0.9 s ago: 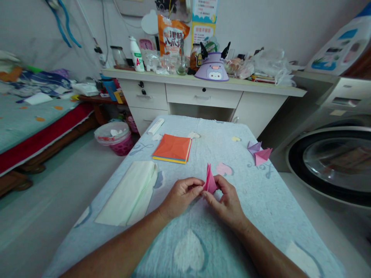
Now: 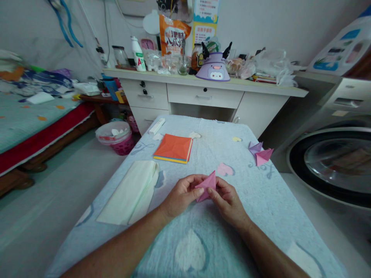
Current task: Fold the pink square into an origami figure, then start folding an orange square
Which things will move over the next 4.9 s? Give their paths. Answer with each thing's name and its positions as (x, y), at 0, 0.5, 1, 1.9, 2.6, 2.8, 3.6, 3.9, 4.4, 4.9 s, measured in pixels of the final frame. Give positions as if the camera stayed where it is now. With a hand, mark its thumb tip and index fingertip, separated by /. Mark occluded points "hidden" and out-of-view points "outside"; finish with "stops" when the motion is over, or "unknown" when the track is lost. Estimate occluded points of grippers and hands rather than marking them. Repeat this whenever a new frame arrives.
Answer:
pink origami paper: (207, 186) (208, 186) (208, 190) (203, 184) (204, 190) (204, 189) (200, 194) stops
left hand: (206, 190)/(208, 181) (202, 190)/(200, 189) (206, 192)/(203, 194) (199, 187)/(195, 175) (202, 188)/(197, 170) (205, 187)/(203, 186) (198, 191)/(201, 186) (199, 193)/(201, 190) (199, 193)/(202, 192) (200, 194)/(201, 195)
right hand: (209, 189)/(205, 189) (207, 190)/(204, 188) (208, 188)/(204, 190) (219, 182)/(222, 185) (206, 187)/(207, 192) (207, 184)/(210, 188) (208, 191)/(205, 181) (209, 192)/(198, 181) (207, 190)/(199, 178) (206, 190)/(199, 177)

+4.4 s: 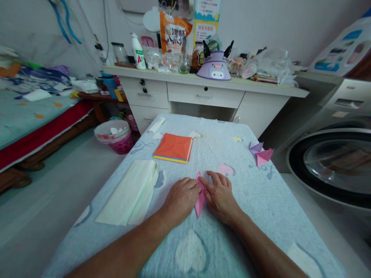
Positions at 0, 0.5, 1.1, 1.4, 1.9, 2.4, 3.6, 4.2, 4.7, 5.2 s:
left hand: (199, 193)/(202, 192) (200, 194)/(201, 195) (200, 195)/(200, 195) (199, 195)/(201, 195) (200, 195)/(200, 196) (200, 195)/(199, 198) (191, 200)/(202, 193) (194, 191)/(195, 192) (195, 186)/(192, 187) (196, 187)/(204, 183)
right hand: (207, 190)/(199, 178) (206, 189)/(199, 177) (206, 185)/(201, 173) (206, 188)/(198, 175) (203, 186)/(199, 174) (203, 188)/(201, 172) (209, 200)/(204, 192) (207, 188)/(204, 190) (205, 185)/(206, 189) (203, 185)/(205, 185)

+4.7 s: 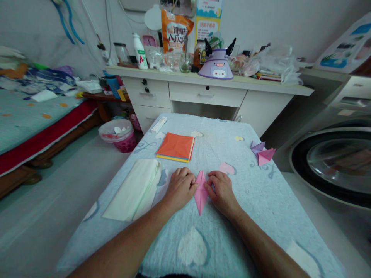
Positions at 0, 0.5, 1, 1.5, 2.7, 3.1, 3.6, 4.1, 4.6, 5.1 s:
pink origami paper: (201, 192) (200, 193) (200, 193) (201, 192) (196, 187) (200, 185) (198, 191) (200, 191) (198, 192) (196, 185)
left hand: (197, 185)/(194, 186) (197, 185)/(206, 181) (194, 186)/(206, 179) (192, 186)/(201, 178) (201, 185)/(196, 188) (200, 180)/(199, 184) (200, 178)/(200, 180) (198, 181)/(201, 176) (193, 183)/(198, 185) (187, 189)/(198, 189)
right hand: (206, 184)/(208, 187) (205, 184)/(207, 184) (202, 185)/(207, 180) (211, 187)/(210, 185) (204, 197)/(200, 182) (208, 185)/(210, 174) (205, 186)/(204, 186) (209, 187)/(204, 187) (211, 195)/(200, 188) (205, 189)/(200, 188)

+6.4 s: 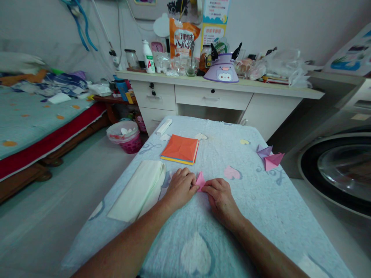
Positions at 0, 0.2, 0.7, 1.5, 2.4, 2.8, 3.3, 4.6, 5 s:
pink origami paper: (201, 184) (200, 184) (200, 184) (200, 183) (201, 184) (201, 183) (202, 183) (203, 191) (203, 191)
left hand: (196, 186)/(194, 186) (194, 186)/(194, 183) (194, 189)/(194, 184) (194, 188)/(196, 179) (194, 188)/(196, 179) (194, 188)/(195, 180) (199, 184)/(198, 180) (202, 186)/(204, 187) (204, 185)/(205, 189)
right hand: (209, 194)/(197, 190) (210, 196)/(197, 190) (205, 204)/(197, 194) (202, 203)/(199, 184) (197, 193)/(199, 176) (198, 187)/(200, 172) (206, 183)/(205, 178) (208, 186)/(206, 188) (210, 185)/(210, 184)

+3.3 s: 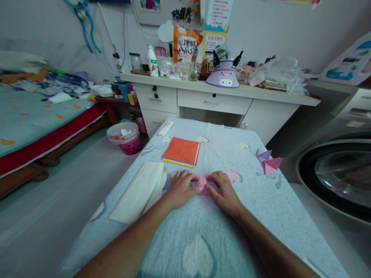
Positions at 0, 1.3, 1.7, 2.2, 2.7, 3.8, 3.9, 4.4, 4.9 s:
pink origami paper: (202, 185) (204, 194) (204, 194) (204, 196) stops
left hand: (199, 186)/(198, 182) (203, 189)/(204, 189) (205, 188)/(206, 192) (205, 188)/(207, 189) (204, 189)/(205, 192) (204, 192)/(209, 194) (204, 192)/(209, 195) (206, 193)/(209, 194) (208, 192)/(210, 194)
right hand: (207, 185)/(206, 181) (209, 189)/(207, 191) (211, 188)/(211, 187) (211, 188)/(210, 191) (210, 189)/(210, 192) (211, 190)/(212, 197) stops

